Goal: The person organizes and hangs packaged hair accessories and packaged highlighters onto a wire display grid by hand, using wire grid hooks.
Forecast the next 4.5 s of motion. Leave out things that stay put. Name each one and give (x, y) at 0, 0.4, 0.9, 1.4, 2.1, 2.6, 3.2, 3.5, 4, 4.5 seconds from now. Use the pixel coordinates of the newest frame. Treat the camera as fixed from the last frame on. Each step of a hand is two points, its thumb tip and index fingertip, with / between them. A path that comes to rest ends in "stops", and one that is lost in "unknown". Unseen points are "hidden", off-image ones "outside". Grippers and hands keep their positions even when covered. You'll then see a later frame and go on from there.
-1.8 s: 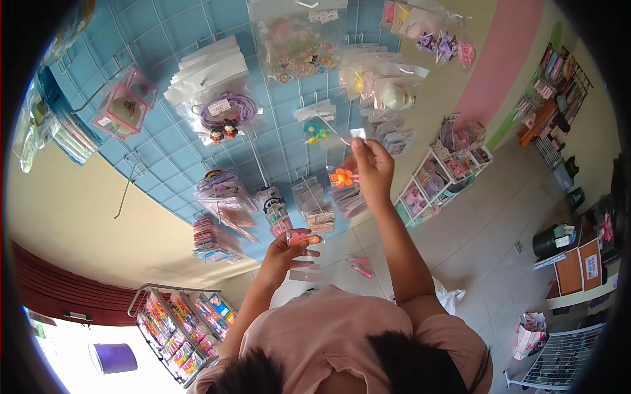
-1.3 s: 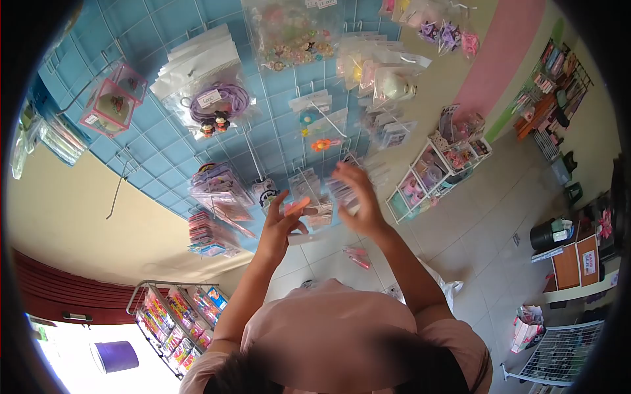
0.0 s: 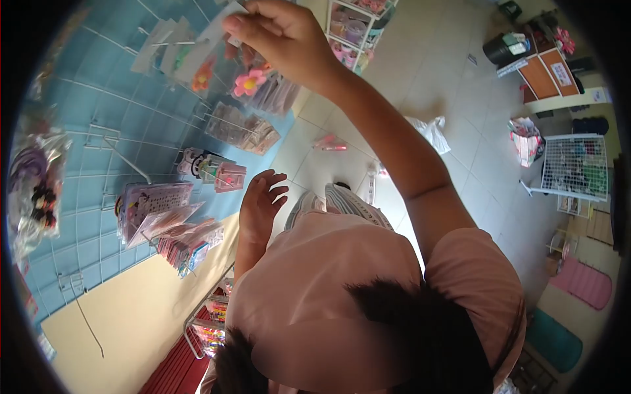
pink flower hair clip packet: (244, 71) (247, 65) (258, 70) (249, 67) (191, 80) hidden hidden hidden hidden hidden
pink plush hair tie card: hidden hidden hidden hidden (391, 166) (391, 166) (390, 161) (385, 173) (373, 171) (374, 171)
pastel pom-pom hair tie card: hidden hidden hidden hidden hidden (394, 153) (385, 156) (379, 167) hidden hidden
packaged pink highlighter: (333, 148) (333, 148) (333, 148) (333, 148) (333, 148) (333, 148) (333, 148) (334, 146) (331, 138) (341, 136)
left hand: (260, 180)/(272, 172) (272, 171)/(283, 167) (276, 174)/(286, 171) (272, 178)/(282, 174) (311, 170)/(317, 171) (337, 170)/(334, 159) (336, 153)/(338, 135) (330, 153)/(334, 141) (337, 142)/(333, 137) (342, 128)/(345, 135)
right hand: (228, 31)/(230, 35) (233, 22)/(234, 27) (242, 30)/(243, 34) (230, 28)/(231, 30) (340, 168)/(345, 158) (394, 187)/(405, 192) (382, 168)/(395, 162) (377, 178)/(383, 178) (368, 178)/(374, 179) (373, 181)/(376, 180)

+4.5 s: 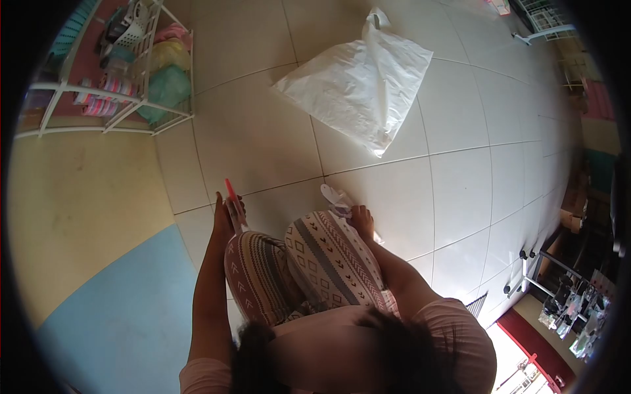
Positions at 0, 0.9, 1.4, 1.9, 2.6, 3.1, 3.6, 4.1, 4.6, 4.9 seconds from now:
pink plush hair tie card: (338, 201) (347, 200) (350, 197) (349, 194) (336, 200) (344, 196) (343, 196) (354, 203) (377, 172) (464, 68)
pastel pom-pom hair tie card: hidden hidden hidden hidden hidden hidden hidden hidden (338, 187) (348, 104)
long packet of black bow clips: (373, 234) (373, 234) (373, 234) (373, 234) (373, 234) (373, 234) (373, 234) (367, 216) (361, 198) (492, 156)
packaged pink highlighter: (235, 201) (237, 197) (237, 197) (251, 195) (255, 196) (294, 208) (318, 211) (337, 213) (295, 191) (329, 231)
left hand: (220, 193)/(237, 197) (231, 188)/(240, 195) (230, 189)/(241, 195) (247, 184)/(260, 183) (251, 186)/(265, 186) (296, 207)/(301, 211) (324, 222)/(327, 223) (327, 219)/(326, 214) (297, 177)/(306, 181) (350, 197)/(336, 165)
right hand: (349, 217)/(353, 209) (356, 216)/(363, 204) (355, 218)/(362, 206) (353, 213)/(360, 200) (351, 213)/(353, 204) (347, 218)/(355, 207) (345, 219)/(355, 204) (343, 218)/(357, 209) (354, 192)/(370, 171) (380, 134)/(388, 91)

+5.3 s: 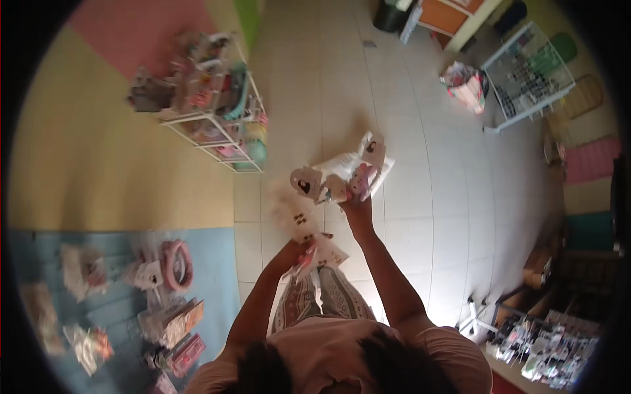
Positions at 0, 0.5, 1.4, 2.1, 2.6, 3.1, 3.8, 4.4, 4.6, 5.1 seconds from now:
pink plush hair tie card: (366, 172) (229, 342) outside outside outside stops
pastel pom-pom hair tie card: (318, 185) (251, 364) outside outside outside outside outside outside outside outside
long packet of black bow clips: (303, 225) outside hidden hidden hidden hidden outside outside outside outside
packaged pink highlighter: (323, 254) (268, 390) outside outside outside outside outside outside outside outside
packaged pink highlighter: (311, 260) (283, 347) outside outside outside hidden hidden hidden hidden hidden
left hand: (312, 241)/(319, 241) (241, 379)/(239, 362) outside outside outside outside outside outside outside outside
right hand: (337, 196)/(347, 183) (274, 333)/(248, 293) outside/(157, 393) (151, 381)/(140, 365) outside outside outside outside outside/(122, 392) outside

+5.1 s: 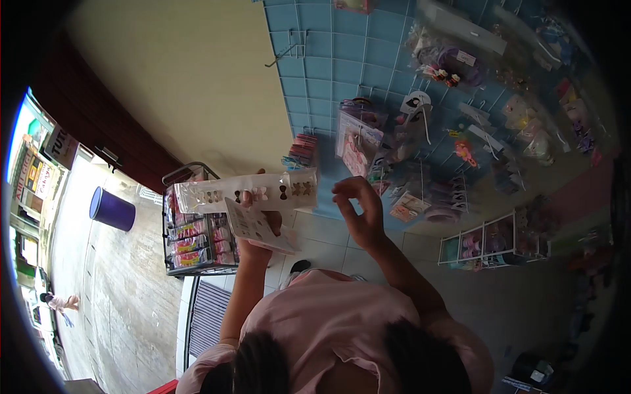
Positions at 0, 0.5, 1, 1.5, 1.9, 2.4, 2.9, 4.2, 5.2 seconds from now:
long packet of gold hair clips: hidden (203, 163) (256, 130) (261, 123) (274, 117) (277, 79) (277, 79) hidden hidden
long packet of black bow clips: (247, 193) (216, 160) (215, 146) (218, 152) (221, 153) (242, 162) (290, 134) (300, 83) (300, 83)
packaged pink highlighter: (259, 227) (214, 221) (214, 190) (214, 195) (217, 198) (227, 219) (242, 203) (357, 179) (442, 177)
packaged pink highlighter: hidden (209, 214) (207, 190) (207, 195) (210, 198) (221, 212) (234, 203) (319, 200) (318, 212)
left hand: (243, 196)/(260, 178) (220, 178)/(231, 174) (217, 162)/(230, 156) (218, 169)/(231, 163) (221, 170)/(233, 166) (238, 190)/(248, 191) (241, 169)/(262, 188) (325, 198)/(328, 169) (319, 190)/(320, 181)
right hand: (338, 198)/(339, 189) (252, 173)/(250, 165) (288, 178)/(294, 167) (292, 175)/(300, 163) (294, 164)/(302, 155) (266, 155)/(275, 145) (270, 136)/(276, 132) (355, 202)/(356, 193) (437, 190)/(437, 179)

